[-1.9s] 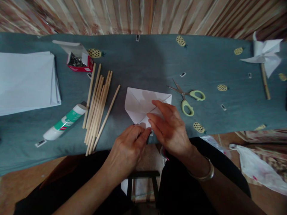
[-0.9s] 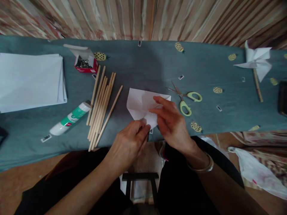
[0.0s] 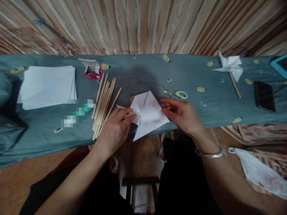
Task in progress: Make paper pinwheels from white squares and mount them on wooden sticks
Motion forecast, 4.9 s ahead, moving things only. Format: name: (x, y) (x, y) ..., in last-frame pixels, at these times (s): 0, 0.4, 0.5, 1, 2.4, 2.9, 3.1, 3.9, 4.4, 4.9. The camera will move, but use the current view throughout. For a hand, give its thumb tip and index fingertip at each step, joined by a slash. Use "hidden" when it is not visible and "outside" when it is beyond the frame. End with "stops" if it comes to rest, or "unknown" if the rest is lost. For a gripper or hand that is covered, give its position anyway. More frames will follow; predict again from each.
left hand: (128, 121)/(136, 116) (148, 136)/(150, 128) (148, 134)/(151, 128) (146, 133)/(148, 131) (143, 132)/(147, 125) stops
right hand: (162, 110)/(159, 102) (161, 119)/(160, 109) (161, 119)/(162, 109) (167, 125)/(162, 117) (149, 118)/(147, 117) (150, 118)/(146, 119) (150, 117)/(145, 118) (149, 119)/(144, 118) (148, 120)/(144, 117) (147, 120)/(144, 116)

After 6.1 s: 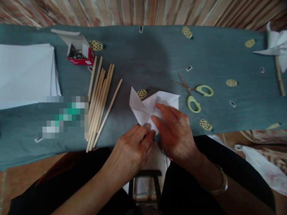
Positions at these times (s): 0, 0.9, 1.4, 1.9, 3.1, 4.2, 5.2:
white paper square folded into a pinwheel: (151, 114) (153, 116) (156, 116) (153, 120) (154, 120) (153, 118) (153, 116)
left hand: (154, 141)/(155, 135) (151, 140)/(155, 134) (140, 138)/(147, 128) (159, 157)/(162, 145) (150, 147)/(155, 139) (150, 146)/(155, 139) (150, 147)/(157, 137)
right hand: (157, 124)/(150, 119) (178, 107)/(166, 91) (177, 102)/(173, 86) (181, 123)/(180, 110) (180, 137)/(172, 131) (167, 132)/(163, 131) (162, 125)/(159, 127)

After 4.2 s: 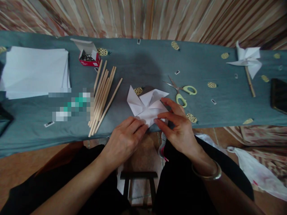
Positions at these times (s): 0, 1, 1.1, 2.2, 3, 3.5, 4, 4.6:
right hand: (158, 121)/(155, 120) (154, 115)/(152, 117) (154, 115)/(151, 118) (152, 115)/(151, 118) (151, 115)/(148, 115) stops

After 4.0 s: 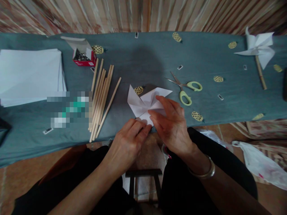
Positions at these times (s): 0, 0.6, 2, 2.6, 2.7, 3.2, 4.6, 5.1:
left hand: (148, 134)/(152, 127) (148, 135)/(152, 128) (123, 105)/(129, 100) (136, 109)/(143, 104) (142, 119)/(148, 113) (146, 129)/(152, 125) (129, 108)/(136, 102) (143, 112)/(148, 109)
right hand: (152, 117)/(149, 115) (153, 117)/(149, 116) (156, 117)/(148, 114) (156, 117)/(147, 111) (157, 117)/(148, 110) (157, 117)/(148, 110) (151, 116)/(142, 109) (152, 115)/(145, 109)

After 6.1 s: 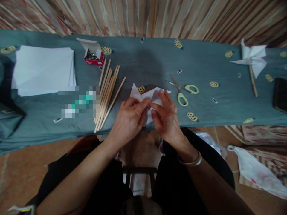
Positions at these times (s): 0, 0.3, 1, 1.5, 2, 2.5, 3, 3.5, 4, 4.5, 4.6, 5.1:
white paper square folded into a pinwheel: (149, 105) (149, 107) (149, 108) (148, 108) (148, 108) (148, 108) (148, 108) (148, 108) (148, 108) (148, 109) (148, 109) (145, 115)
left hand: (144, 112)/(150, 99) (147, 113)/(150, 101) (144, 119)/(148, 108) (144, 123)/(149, 116) (143, 123)/(149, 119) (145, 121)/(150, 119) (145, 121)/(150, 120) (145, 121)/(149, 120) (142, 119)/(149, 117) (128, 109)/(130, 100) (128, 109)/(124, 96) (141, 116)/(142, 111)
right hand: (155, 112)/(147, 106) (153, 114)/(149, 110) (153, 115)/(152, 116) (153, 111)/(152, 114) (153, 110)/(150, 113) (153, 110)/(151, 113) (153, 110)/(152, 113) (152, 110)/(149, 113) (151, 118)/(148, 113) (152, 115)/(146, 113) (153, 115)/(147, 113) (150, 121)/(145, 118)

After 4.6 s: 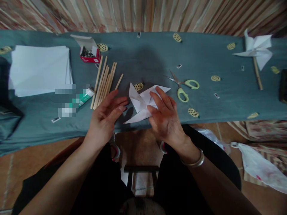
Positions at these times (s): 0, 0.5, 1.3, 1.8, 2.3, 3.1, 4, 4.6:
white paper square folded into a pinwheel: (147, 106) (143, 112) (137, 113) (137, 111) (150, 117) (149, 118) (151, 118) (153, 116)
left hand: (125, 107)/(122, 93) (138, 113)/(140, 108) (138, 114)/(135, 108) (137, 112)/(134, 107) (147, 118)/(143, 110) (150, 118)/(145, 107) (151, 118)/(144, 102) (151, 117)/(146, 105)
right hand: (152, 113)/(146, 110) (148, 118)/(143, 115) (138, 133)/(132, 117) (144, 135)/(148, 110) (151, 121)/(156, 115) (149, 119)/(149, 115) (151, 122)/(155, 121) (155, 119)/(158, 114)

